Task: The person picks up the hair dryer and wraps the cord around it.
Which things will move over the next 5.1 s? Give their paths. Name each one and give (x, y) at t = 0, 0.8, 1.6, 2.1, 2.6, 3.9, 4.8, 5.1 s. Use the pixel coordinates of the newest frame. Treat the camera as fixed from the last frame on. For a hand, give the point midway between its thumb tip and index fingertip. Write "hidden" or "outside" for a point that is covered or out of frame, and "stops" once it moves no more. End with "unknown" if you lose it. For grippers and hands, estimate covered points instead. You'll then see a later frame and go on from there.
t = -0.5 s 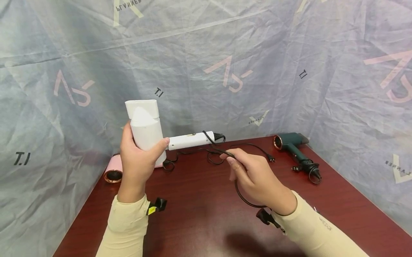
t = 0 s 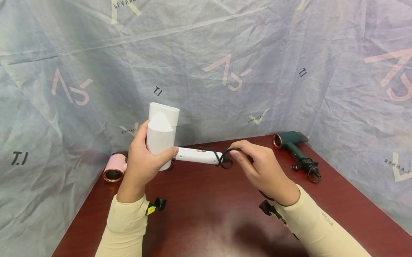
white hair dryer: (170, 147) (177, 154) (166, 144) (158, 138) (166, 143) (179, 155) (174, 150) (170, 146)
left hand: (167, 134) (175, 142) (164, 132) (153, 128) (161, 130) (175, 142) (172, 138) (167, 134)
right hand: (229, 154) (227, 153) (215, 169) (215, 180) (224, 172) (233, 158) (224, 164) (222, 166)

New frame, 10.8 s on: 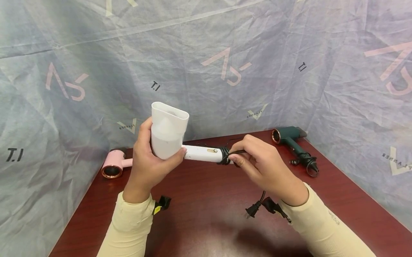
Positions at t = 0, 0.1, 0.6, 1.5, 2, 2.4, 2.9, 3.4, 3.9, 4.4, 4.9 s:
white hair dryer: (176, 146) (178, 147) (179, 151) (173, 147) (159, 137) (160, 136) (169, 139) (182, 150) (182, 153) (175, 147) (175, 142)
left hand: (173, 133) (175, 135) (175, 142) (169, 134) (155, 125) (154, 123) (166, 126) (180, 139) (179, 142) (173, 136) (171, 129)
right hand: (230, 159) (231, 159) (229, 164) (218, 171) (209, 178) (215, 175) (230, 167) (236, 158) (231, 158) (222, 163) (213, 173)

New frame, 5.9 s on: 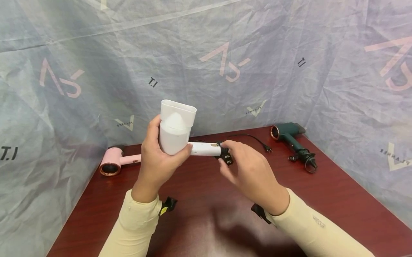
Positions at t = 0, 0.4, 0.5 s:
white hair dryer: (183, 141) (195, 152) (197, 154)
left hand: (181, 131) (196, 145) (199, 148)
right hand: (222, 153) (212, 160) (211, 165)

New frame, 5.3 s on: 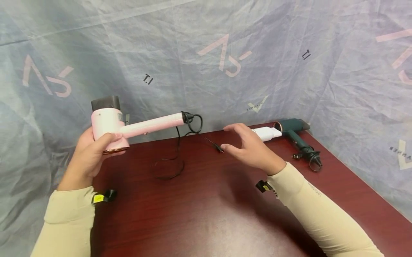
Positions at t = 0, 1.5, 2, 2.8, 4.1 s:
pink hair dryer: hidden (135, 137) (165, 149) (147, 139) (137, 136)

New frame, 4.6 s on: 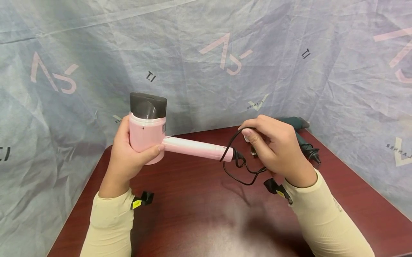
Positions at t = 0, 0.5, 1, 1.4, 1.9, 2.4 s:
pink hair dryer: hidden (154, 141) (148, 135) (146, 131) (135, 126) (136, 127)

